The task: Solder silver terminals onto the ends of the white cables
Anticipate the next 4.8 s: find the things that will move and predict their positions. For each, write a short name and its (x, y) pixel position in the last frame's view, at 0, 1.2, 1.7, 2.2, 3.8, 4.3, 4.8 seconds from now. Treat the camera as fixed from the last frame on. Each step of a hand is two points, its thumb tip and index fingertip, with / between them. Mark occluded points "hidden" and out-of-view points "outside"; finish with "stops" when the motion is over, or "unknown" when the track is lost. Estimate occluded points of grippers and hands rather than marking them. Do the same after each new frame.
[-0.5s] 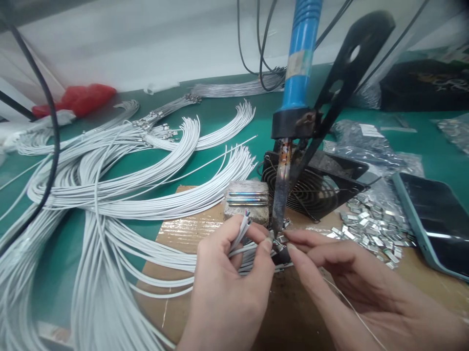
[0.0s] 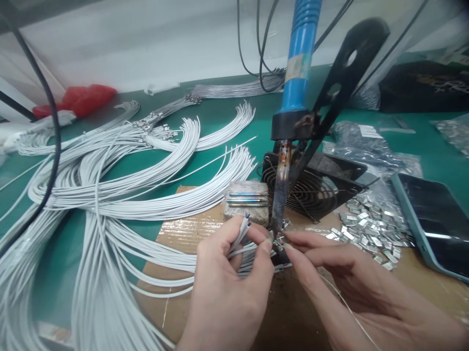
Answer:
white cable: (248, 248) (286, 331) stops
white cable: (242, 233) (258, 319) (253, 316) hidden (247, 330) (246, 333) (245, 336)
white cable: (238, 234) (255, 315) (250, 308) hidden (242, 312) (240, 314) (236, 316)
thin solder wire: (350, 312) hidden outside outside hidden hidden outside
small silver terminal: (279, 241) (306, 326) stops
left hand: (275, 239)/(272, 253) (285, 314)/(285, 330) (279, 304)/(262, 325) unknown

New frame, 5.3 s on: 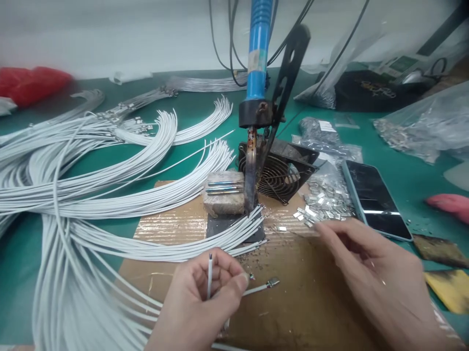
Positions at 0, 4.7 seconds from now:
white cable: (245, 278) (222, 230)
white cable: (210, 277) (214, 219)
left hand: (256, 276)/(239, 287) (245, 219)/(240, 224)

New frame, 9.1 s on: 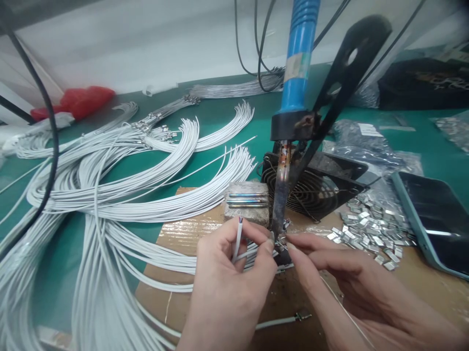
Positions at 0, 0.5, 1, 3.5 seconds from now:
white cable: (247, 253) (247, 254) (247, 255) outside
white cable: (238, 241) (236, 242) (238, 243) (263, 306)
thin solder wire: (344, 309) (341, 314) (341, 312) outside
small silver terminal: (282, 241) (281, 241) (281, 242) outside
left hand: (279, 246)/(274, 252) (274, 246)/(270, 253) (277, 244)/(270, 254) (276, 298)/(267, 311)
right hand: (290, 256)/(300, 260) (290, 255)/(298, 266) (291, 254)/(296, 264) (343, 285)/(347, 272)

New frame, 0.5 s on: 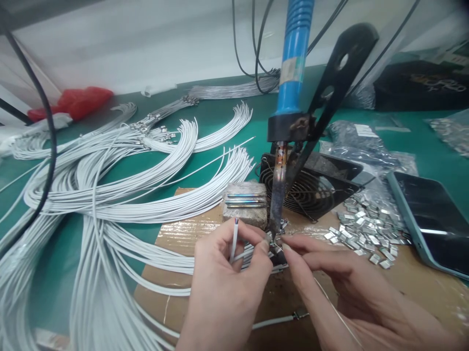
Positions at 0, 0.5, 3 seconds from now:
white cable: (245, 253) (245, 254) outside
white cable: (234, 242) (236, 243) (261, 305)
thin solder wire: (337, 312) (337, 310) outside
small silver terminal: (278, 241) (278, 242) outside
left hand: (271, 246)/(268, 252) (274, 244)/(268, 253) (274, 297)/(265, 310)
right hand: (287, 254)/(295, 265) (288, 254)/(293, 263) (339, 284)/(344, 271)

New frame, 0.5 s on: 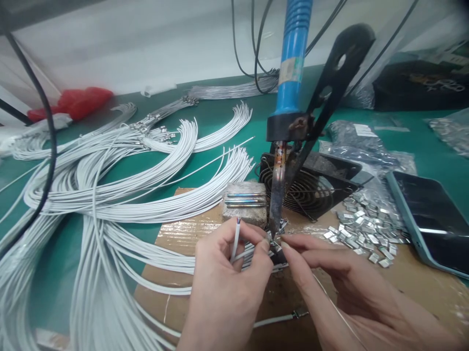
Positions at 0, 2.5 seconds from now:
white cable: (245, 253) outside
white cable: (236, 242) (260, 304)
thin solder wire: (336, 308) outside
small silver terminal: (278, 241) outside
left hand: (273, 243)/(267, 252) (273, 296)/(264, 309)
right hand: (288, 253)/(293, 262) (339, 283)/(344, 270)

